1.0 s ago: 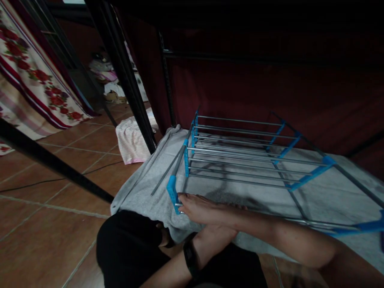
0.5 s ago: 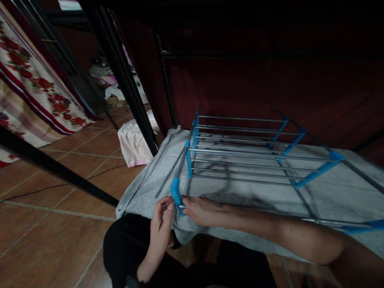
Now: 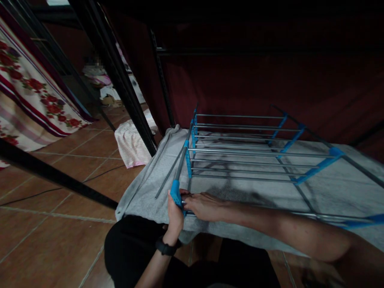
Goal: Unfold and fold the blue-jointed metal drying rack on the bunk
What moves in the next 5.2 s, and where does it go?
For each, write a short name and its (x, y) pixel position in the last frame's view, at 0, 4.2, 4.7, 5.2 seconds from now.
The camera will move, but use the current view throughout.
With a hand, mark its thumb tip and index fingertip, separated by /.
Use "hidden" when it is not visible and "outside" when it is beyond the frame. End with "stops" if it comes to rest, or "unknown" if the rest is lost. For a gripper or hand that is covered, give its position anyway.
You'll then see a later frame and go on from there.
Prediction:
blue-jointed metal drying rack: (246, 162) (241, 153) (242, 154) (249, 163)
right hand: (190, 210)/(184, 214) (240, 210)/(241, 203) (243, 210)/(244, 204) (248, 211)/(247, 207)

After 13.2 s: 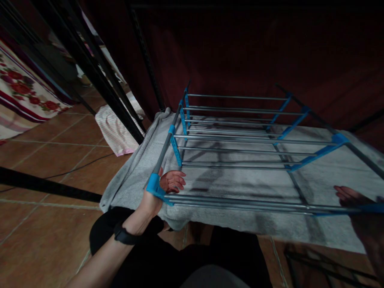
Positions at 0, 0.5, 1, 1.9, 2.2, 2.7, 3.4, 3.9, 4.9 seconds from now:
left hand: (164, 167)/(184, 177) (164, 168)/(182, 175) (157, 198)/(158, 196) (174, 205)/(174, 201) (175, 204)/(174, 200) stops

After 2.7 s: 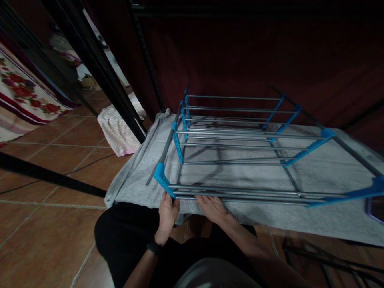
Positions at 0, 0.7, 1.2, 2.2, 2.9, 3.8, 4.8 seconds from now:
left hand: (176, 198)/(177, 193) (177, 197)/(176, 192) (177, 198)/(175, 191) (177, 198)/(176, 192) (177, 198)/(176, 192) (178, 198)/(174, 194) (236, 199)/(244, 196)
right hand: (198, 203)/(195, 199) (198, 202)/(196, 200) (197, 202)/(196, 200) (197, 201)/(195, 200) (197, 201)/(195, 200) (196, 202)/(195, 199) (311, 208)/(310, 198)

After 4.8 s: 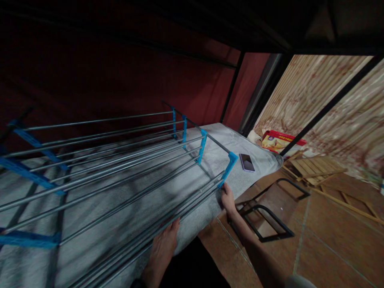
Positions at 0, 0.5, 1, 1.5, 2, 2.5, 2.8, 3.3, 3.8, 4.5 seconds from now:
left hand: (170, 231)/(178, 219) (169, 228)/(173, 222) (169, 229)/(172, 220) (169, 229)/(174, 220) (169, 229)/(173, 221) (170, 229)/(173, 220) (173, 254)/(191, 235) (184, 207)/(192, 197) (181, 206)/(190, 194) (184, 205)/(189, 193)
right hand: (223, 191)/(221, 182) (220, 194)/(216, 186) (219, 194)/(215, 187) (218, 195)/(215, 188) (218, 196)/(215, 187) (218, 196)/(215, 187) (216, 194)/(217, 183) (219, 180)/(221, 172) (218, 177)/(218, 174) (218, 176)/(218, 176)

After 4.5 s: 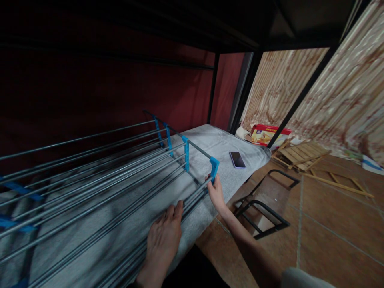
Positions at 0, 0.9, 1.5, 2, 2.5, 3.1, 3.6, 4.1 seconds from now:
blue-jointed metal drying rack: (127, 182) (128, 182) (128, 183) (127, 183) (127, 190) (130, 197) (131, 196) (133, 194)
left hand: (173, 217)/(179, 203) (173, 216)/(179, 203) (174, 214)/(180, 204) (177, 212)/(180, 204) (161, 266)/(177, 243) (144, 280)/(156, 250) outside outside
right hand: (208, 180)/(208, 180) (208, 181)/(208, 180) (208, 180)/(208, 180) (208, 179)/(208, 180) (213, 197)/(211, 187) (214, 208)/(214, 200) (150, 283)/(133, 285) outside

